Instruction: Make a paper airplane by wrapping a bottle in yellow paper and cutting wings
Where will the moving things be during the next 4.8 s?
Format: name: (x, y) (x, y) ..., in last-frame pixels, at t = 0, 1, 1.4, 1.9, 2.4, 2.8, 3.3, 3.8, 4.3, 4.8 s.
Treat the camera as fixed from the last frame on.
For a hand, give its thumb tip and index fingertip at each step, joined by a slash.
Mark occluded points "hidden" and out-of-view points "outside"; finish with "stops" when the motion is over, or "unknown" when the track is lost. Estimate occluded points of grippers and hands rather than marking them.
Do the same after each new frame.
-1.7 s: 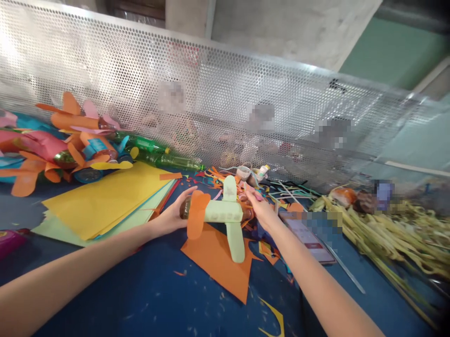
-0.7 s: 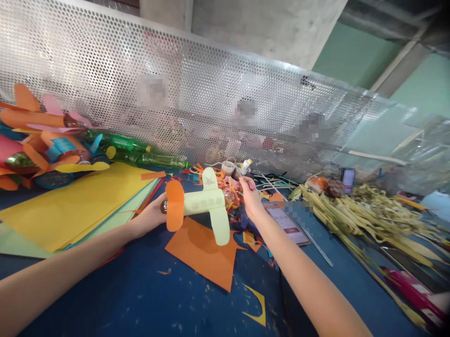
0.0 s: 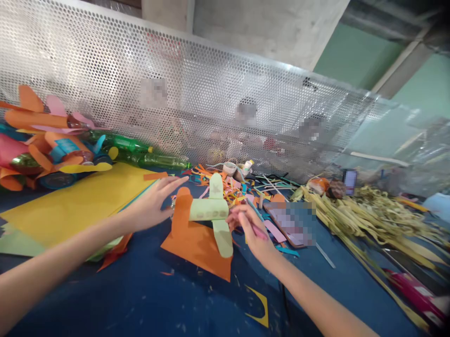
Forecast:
pink pen: (256, 230) (245, 240) (238, 238) (241, 239) (241, 244) (239, 245) (239, 238) (242, 240) (235, 240) (241, 235)
left hand: (172, 206)/(189, 182) (217, 274)/(222, 252) (216, 273)/(223, 258) (216, 272)/(222, 258) (215, 272)/(222, 259) (216, 272)/(223, 259) (216, 272)/(222, 258) (215, 271)/(222, 259) (216, 271)/(221, 261) (215, 272)/(224, 255)
right hand: (241, 212)/(236, 214) (233, 232)/(237, 237) (227, 231)/(234, 239) (231, 232)/(237, 239) (230, 236)/(238, 243) (229, 238)/(236, 244) (228, 232)/(235, 238) (231, 236)/(237, 241) (224, 234)/(231, 239) (232, 226)/(239, 236)

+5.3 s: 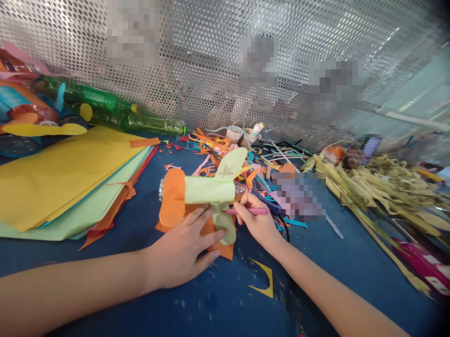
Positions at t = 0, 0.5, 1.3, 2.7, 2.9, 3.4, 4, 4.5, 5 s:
right hand: (234, 202)/(243, 212) (234, 203)/(243, 213) (235, 203)/(244, 212) (228, 209)/(236, 216) (226, 211)/(234, 217) (228, 210)/(236, 216) (228, 209)/(236, 216) stops

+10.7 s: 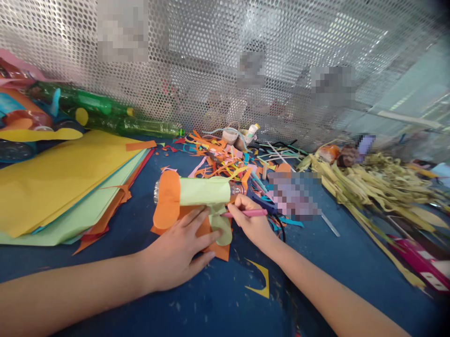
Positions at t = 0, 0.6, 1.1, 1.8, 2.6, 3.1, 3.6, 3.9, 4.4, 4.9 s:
pink pen: (245, 213) (245, 214) (247, 226) (246, 268) (242, 245) (242, 213) (239, 214) stops
right hand: (229, 205)/(240, 214) (229, 206)/(238, 215) (230, 214)/(241, 227) (227, 246)/(237, 261) (227, 235)/(229, 241) (230, 203)/(237, 214) (226, 206)/(233, 216) stops

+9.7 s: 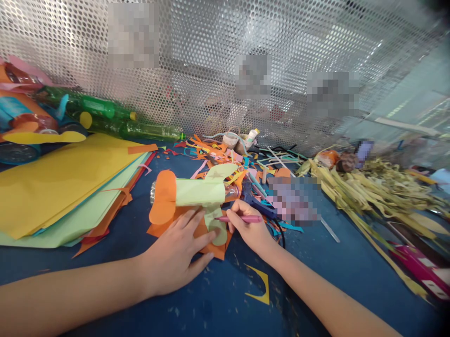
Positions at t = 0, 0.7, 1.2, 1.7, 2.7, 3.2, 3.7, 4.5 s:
pink pen: (240, 219) (242, 217) (242, 218) (243, 218) (268, 209) (254, 210) (253, 208) (240, 205)
left hand: (210, 254)/(217, 234) (210, 253)/(219, 232) (210, 253)/(218, 232) (210, 254)/(218, 233) (207, 254)/(219, 221) (213, 297)/(199, 296) (197, 231)/(205, 227) (154, 196)/(166, 157)
right hand: (229, 210)/(235, 222) (230, 209)/(237, 220) (230, 210)/(237, 220) (230, 210)/(237, 221) (261, 200)/(259, 199) (250, 207)/(241, 203) (243, 209)/(243, 206) (232, 214)/(232, 208)

